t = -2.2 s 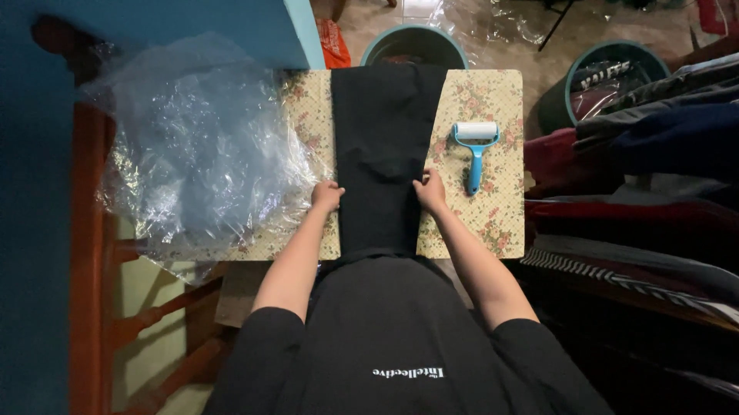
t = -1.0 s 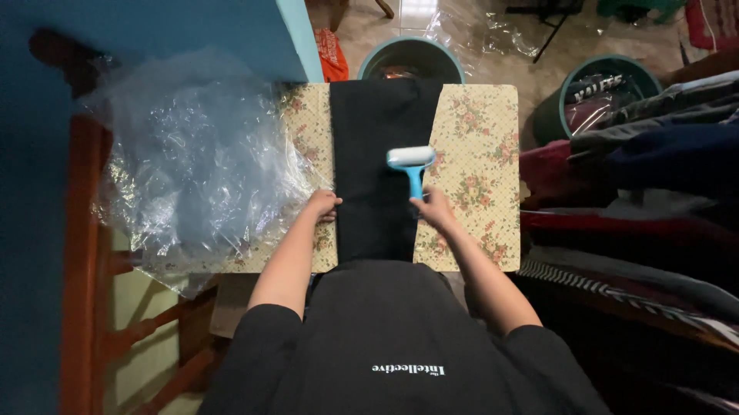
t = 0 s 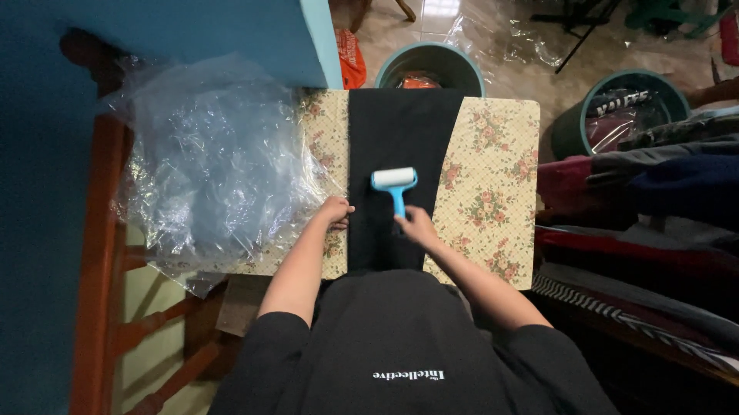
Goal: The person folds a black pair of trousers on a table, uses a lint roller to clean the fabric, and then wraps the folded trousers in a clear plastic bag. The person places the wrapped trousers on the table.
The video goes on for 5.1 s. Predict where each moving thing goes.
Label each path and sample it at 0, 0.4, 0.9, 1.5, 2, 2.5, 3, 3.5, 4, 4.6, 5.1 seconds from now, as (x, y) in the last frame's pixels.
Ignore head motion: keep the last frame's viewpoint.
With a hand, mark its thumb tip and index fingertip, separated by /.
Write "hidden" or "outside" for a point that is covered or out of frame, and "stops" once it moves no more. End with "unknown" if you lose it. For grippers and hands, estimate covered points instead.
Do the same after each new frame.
blue lint roller: (396, 193) (417, 107) (372, 194) (411, 121) (493, 169) (496, 172) (496, 172) (495, 170) (416, 184) (423, 131) (399, 144)
left hand: (355, 210)/(353, 209) (355, 209)/(354, 210) (356, 210)/(352, 209) (356, 218)/(352, 219) (358, 230)/(349, 226) (363, 215)/(359, 213) (371, 212)/(362, 206) (369, 213)/(361, 208) (367, 214)/(362, 214) stops
right hand: (394, 218)/(396, 215) (406, 126)/(411, 127) (373, 219)/(377, 215) (412, 145)/(415, 139) (479, 201)/(493, 199) (420, 206)/(424, 203) (421, 202)/(428, 197) (481, 195)/(494, 184) (409, 207)/(415, 198) (413, 150)/(420, 149) (394, 165)/(398, 169)

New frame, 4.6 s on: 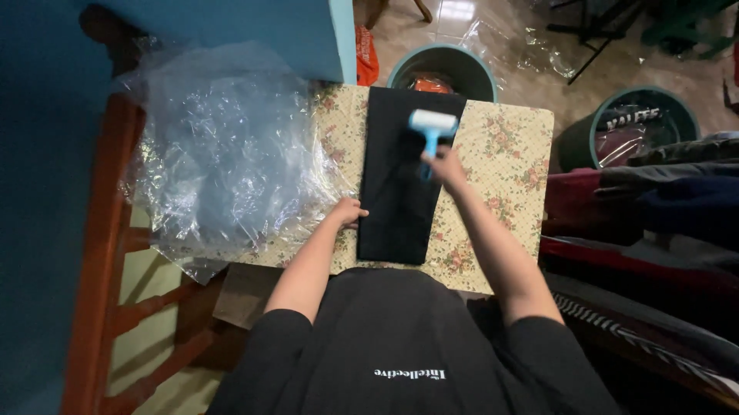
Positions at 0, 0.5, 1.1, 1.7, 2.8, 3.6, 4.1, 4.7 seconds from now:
black trousers: (404, 175) (402, 176) (403, 171) (401, 175) (404, 163) (404, 160) stops
blue lint roller: (431, 136) (405, 146) (382, 198) (388, 110) (428, 160) (387, 186) (440, 138) (500, 190)
left hand: (370, 213)/(365, 212) (372, 215)/(369, 213) (371, 216)/(363, 211) (371, 218)/(363, 213) (372, 214)/(365, 209) (371, 228)/(366, 222) (370, 222)/(366, 217) (374, 206)/(370, 205)
right hand: (419, 154)/(426, 153) (399, 168)/(403, 171) (378, 221)/(388, 223) (376, 127)/(383, 130) (418, 179)/(422, 180) (381, 207)/(387, 209) (433, 159)/(438, 162) (437, 221)/(455, 184)

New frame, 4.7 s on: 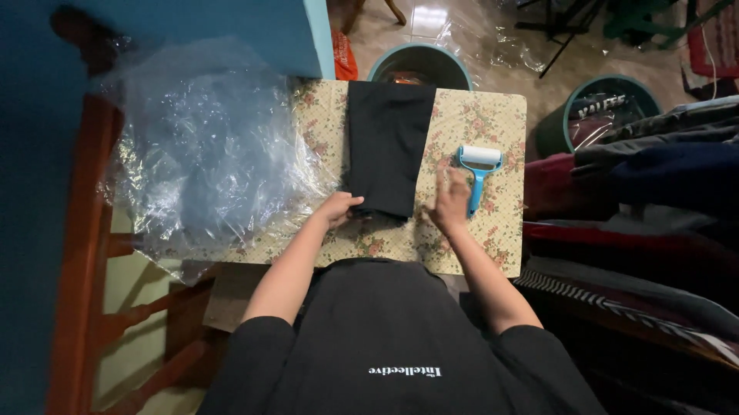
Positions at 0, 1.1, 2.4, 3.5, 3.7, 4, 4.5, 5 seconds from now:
black trousers: (387, 148) (394, 166) (394, 171) (393, 158) stops
blue lint roller: (478, 172) (478, 172) (478, 172) (478, 172) (478, 172) (478, 172) (481, 168) (429, 190)
left hand: (361, 198)/(357, 198) (373, 231)/(362, 230) (366, 257)/(366, 255) (354, 220)/(349, 210) (357, 221)/(348, 203) (372, 240)/(377, 213) (370, 243)/(370, 214) (376, 254)/(383, 223)
right hand: (423, 206)/(438, 167) (413, 247)/(412, 227) (405, 250)/(403, 248) (416, 216)/(424, 211) (417, 219)/(428, 210) (384, 242)/(392, 207) (466, 190)/(495, 174) (419, 218)/(431, 209)

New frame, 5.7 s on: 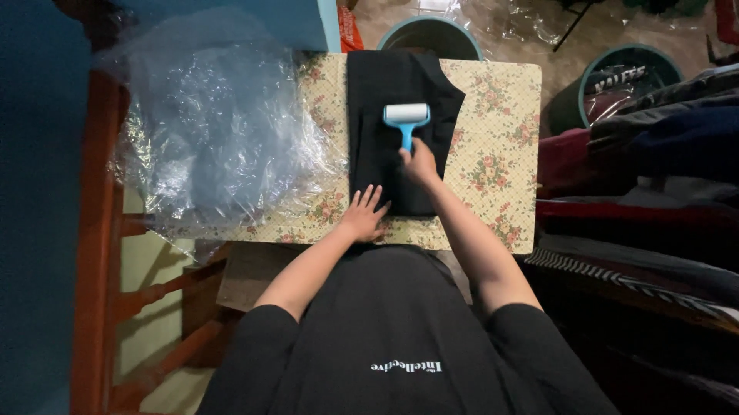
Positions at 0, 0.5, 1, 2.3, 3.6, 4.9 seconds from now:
black trousers: (400, 133) (400, 133) (400, 133) (397, 137) (391, 116) (393, 114)
blue lint roller: (406, 128) (385, 142) (484, 151) (486, 153) (486, 153) (416, 150)
left hand: (384, 232)/(389, 203) (382, 231)/(392, 213) (375, 207)/(375, 200) (375, 179)/(373, 164) (353, 157)/(350, 151) (383, 215)/(397, 187)
right hand: (400, 149)/(408, 139) (382, 163)/(387, 153) (470, 172)/(479, 166) (411, 237)/(415, 238) (407, 170)/(414, 145) (409, 170)/(416, 159)

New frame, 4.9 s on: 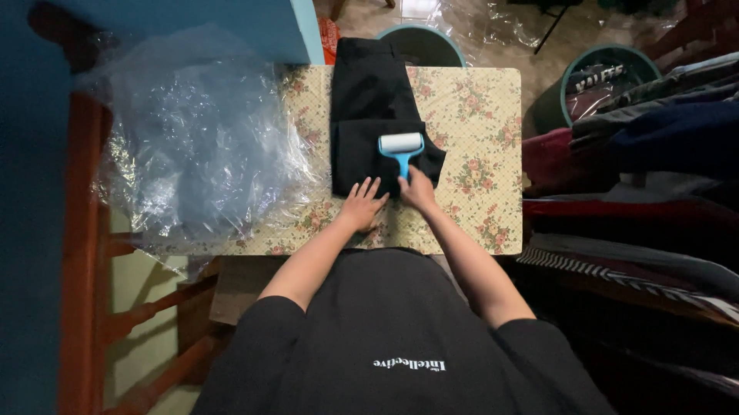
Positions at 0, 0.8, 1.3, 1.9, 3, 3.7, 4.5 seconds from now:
black trousers: (379, 124) (379, 124) (379, 124) (379, 124) (373, 159) (373, 147) (377, 146)
blue lint roller: (403, 157) (408, 144) (366, 186) (440, 132) (466, 155) stops
left hand: (374, 223)/(387, 194) (377, 225)/(387, 193) (363, 216)/(363, 205) (368, 198)/(369, 183) (360, 174)/(354, 172) (334, 150)/(327, 158) (370, 212)/(370, 180)
right hand: (398, 177)/(404, 166) (403, 165)/(409, 156) (369, 207)/(373, 196) (437, 157)/(441, 153) (406, 208)/(400, 211) (403, 129)/(401, 110) (459, 172)/(467, 169)

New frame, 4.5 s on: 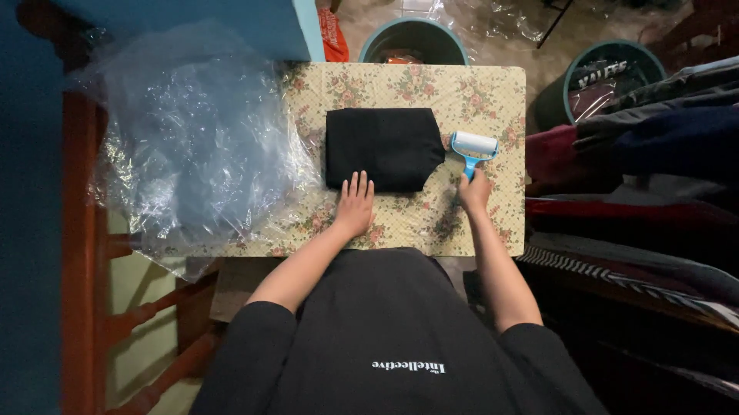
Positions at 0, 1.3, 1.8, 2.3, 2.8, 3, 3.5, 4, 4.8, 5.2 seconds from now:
blue lint roller: (472, 158) (386, 185) (411, 131) (409, 183) (449, 131) (472, 151) (466, 155) stops
clear plastic bag: hidden hidden hidden hidden hidden hidden hidden (198, 173) (196, 151) (212, 147)
left hand: (371, 215)/(371, 183) (387, 230)/(383, 208) (381, 230)/(392, 193) (382, 229)/(392, 193) (377, 214)/(385, 185) (355, 201)/(354, 173) (349, 202)/(344, 179) (252, 226)/(231, 213) (233, 221)/(220, 214) (244, 196)/(229, 184)
right hand: (461, 174)/(469, 170) (382, 203)/(391, 198) (409, 144)/(411, 142) (409, 204)/(412, 199) (445, 149)/(451, 148) (468, 168)/(474, 162) (398, 181)/(393, 169) (268, 209)/(250, 188) (241, 209)/(238, 196) (258, 157)/(258, 160)

